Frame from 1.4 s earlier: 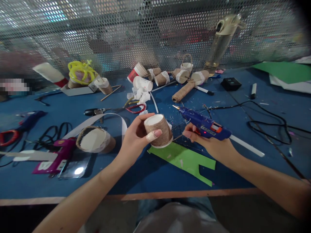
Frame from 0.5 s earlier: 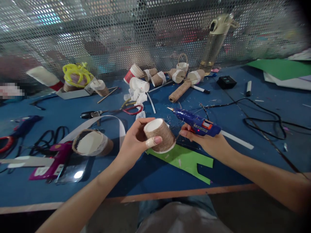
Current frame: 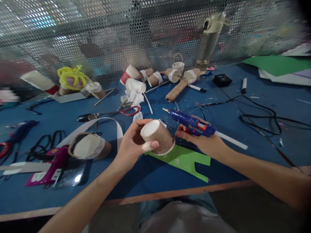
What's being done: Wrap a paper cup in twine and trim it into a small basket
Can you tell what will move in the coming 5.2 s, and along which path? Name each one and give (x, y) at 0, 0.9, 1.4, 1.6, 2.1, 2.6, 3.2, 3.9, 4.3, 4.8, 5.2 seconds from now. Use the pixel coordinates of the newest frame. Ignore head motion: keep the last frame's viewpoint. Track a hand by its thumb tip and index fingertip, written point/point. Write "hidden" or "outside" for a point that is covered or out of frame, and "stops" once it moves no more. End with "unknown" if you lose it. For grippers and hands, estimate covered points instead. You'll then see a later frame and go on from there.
twine-wrapped paper cup: (158, 137) (159, 138) (146, 131) (148, 131) (147, 128) (143, 129) (141, 130) (140, 129) (141, 129) (142, 129) (146, 128)
blue hot glue gun: (191, 123) (191, 127) (192, 123) (191, 122) (202, 149) (199, 136) (196, 148) (195, 148) (195, 150) (195, 149) (194, 129)
spool of jute twine: (176, 91) (176, 91) (176, 91) (176, 91) (167, 97) (154, 97) stops
left hand: (159, 144)/(152, 124) (157, 147)/(153, 124) (134, 125)/(143, 115) (136, 122)/(147, 115) (136, 118)/(147, 115) (139, 126)/(143, 113) (139, 129)/(140, 113) (138, 130)/(138, 112) (136, 128)/(141, 115) (134, 126)/(141, 114) (141, 126)/(142, 115)
right hand: (175, 134)/(184, 130) (178, 139)/(185, 134) (180, 133)/(183, 129) (181, 130)/(183, 127) (191, 152)/(188, 151) (183, 143)/(189, 141) (186, 149)/(197, 147) (189, 148)/(196, 147) (189, 150)/(196, 148) (187, 150)/(196, 148) (178, 141)/(182, 137)

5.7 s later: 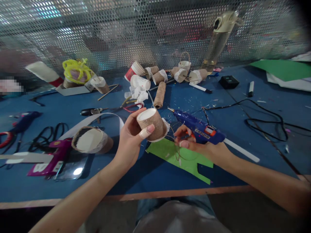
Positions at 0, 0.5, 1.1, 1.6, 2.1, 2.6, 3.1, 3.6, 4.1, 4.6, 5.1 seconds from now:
twine-wrapped paper cup: (153, 125) (155, 126) (160, 130) (163, 132) (163, 134) (164, 138) (156, 129) (149, 126) (148, 131) (144, 124) (145, 125)
blue hot glue gun: (198, 127) (197, 128) (197, 125) (197, 127) (198, 130) (199, 127) (201, 122) (195, 126) (213, 115) (217, 125) (205, 154)
left hand: (154, 126)/(145, 112) (158, 130)/(148, 112) (163, 137)/(154, 116) (165, 140)/(156, 117) (165, 145)/(157, 118) (158, 147)/(157, 118) (145, 125)/(150, 108) (143, 119)/(152, 114) (139, 128)/(148, 110) (138, 125)/(142, 109) (140, 128)/(143, 110)
right hand: (177, 145)/(179, 135) (179, 138)/(186, 135) (180, 137)/(188, 132) (183, 137)/(189, 134) (184, 142)/(192, 136) (180, 149)/(185, 133) (184, 136)/(191, 135) (181, 138)/(187, 133) (189, 124)/(201, 123) (196, 133)/(202, 131) (191, 155)/(202, 152)

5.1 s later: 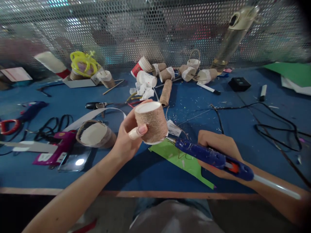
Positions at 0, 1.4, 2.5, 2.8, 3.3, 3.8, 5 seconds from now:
twine-wrapped paper cup: (152, 123) (155, 122) (155, 122) (157, 123) (157, 123) (155, 122) (159, 122)
blue hot glue gun: (211, 158) (210, 152) (209, 154) (208, 157) (206, 153) (205, 146) (202, 147)
left hand: (147, 126)/(150, 107) (148, 121)/(154, 110) (150, 120)/(155, 108) (150, 121)/(157, 111) (150, 118)/(151, 103) (148, 117)/(149, 105) (160, 122)/(151, 109)
right hand: (197, 157)/(209, 156) (198, 155)/(213, 154) (196, 156)/(211, 156) (196, 157)/(212, 156) (195, 156)/(210, 155) (198, 150)/(211, 153) (180, 166)/(179, 143)

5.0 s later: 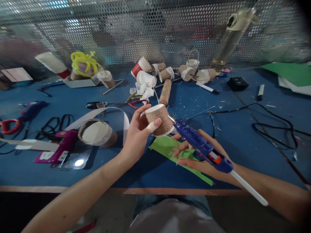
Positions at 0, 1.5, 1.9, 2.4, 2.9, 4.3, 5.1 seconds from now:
twine-wrapped paper cup: (159, 120) (166, 127) (168, 128) (170, 130) (171, 131) (161, 128) (153, 124)
blue hot glue gun: (200, 144) (204, 123) (202, 124) (202, 124) (203, 124) (205, 124) (214, 140)
left hand: (159, 120)/(151, 107) (168, 128)/(161, 113) (167, 128)/(162, 113) (169, 130)/(165, 115) (169, 130)/(165, 116) (156, 118)/(163, 114) (147, 121)/(153, 108)
right hand: (180, 163)/(178, 140) (187, 132)/(193, 130) (186, 133)/(192, 131) (186, 134)/(191, 129) (187, 135)/(192, 130) (187, 135)/(193, 132) (192, 144)/(203, 144)

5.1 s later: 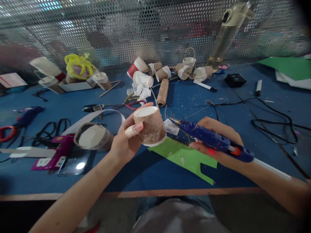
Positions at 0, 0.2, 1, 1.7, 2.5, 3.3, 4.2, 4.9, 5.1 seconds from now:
twine-wrapped paper cup: (150, 126) (149, 125) (151, 125) (151, 125) (150, 126) (153, 126) (159, 130) (165, 135) (168, 137)
blue hot glue gun: (213, 140) (214, 149) (205, 154) (206, 155) (206, 153) (212, 132) (211, 123) (204, 122) (203, 122)
left hand: (143, 123)/(149, 109) (141, 121)/(148, 107) (148, 123)/(147, 106) (148, 123)/(149, 107) (143, 122)/(149, 108) (145, 123)/(149, 108) (153, 132)/(153, 110) (159, 141)/(159, 115) (161, 145)/(162, 116)
right hand: (191, 145)/(202, 144) (196, 150)/(205, 151) (196, 156)/(206, 153) (196, 155)/(208, 153) (196, 155)/(207, 152) (189, 141)/(192, 131) (191, 135)/(200, 135) (188, 136)/(192, 136) (187, 137)/(192, 138)

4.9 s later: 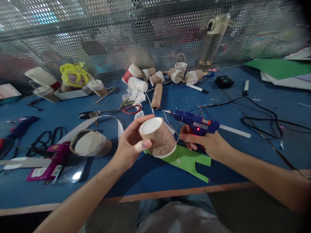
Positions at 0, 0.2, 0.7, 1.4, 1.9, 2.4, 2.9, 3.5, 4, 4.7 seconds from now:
twine-wrapped paper cup: (158, 137) (161, 138) (163, 141) (147, 127) (148, 130) (147, 130) (141, 128) (142, 127) (142, 127) (150, 128)
blue hot glue gun: (194, 122) (194, 123) (195, 124) (197, 122) (198, 125) (207, 134) (202, 146) (199, 147) (199, 148) (198, 130)
left hand: (152, 143)/(152, 118) (154, 146)/(155, 120) (157, 152)/(158, 122) (135, 119)/(146, 114) (140, 123)/(146, 114) (140, 131)/(141, 111) (134, 128)/(132, 108) (138, 128)/(133, 109) (138, 128)/(134, 108) (148, 130)/(141, 112)
right hand: (181, 137)/(185, 137) (180, 138)/(185, 138) (177, 139)/(186, 142) (180, 134)/(182, 134) (180, 134)/(188, 134) (187, 139)/(196, 145) (189, 149)/(200, 151) (187, 151)/(201, 151) (188, 152)/(201, 151) (177, 145)/(181, 136)

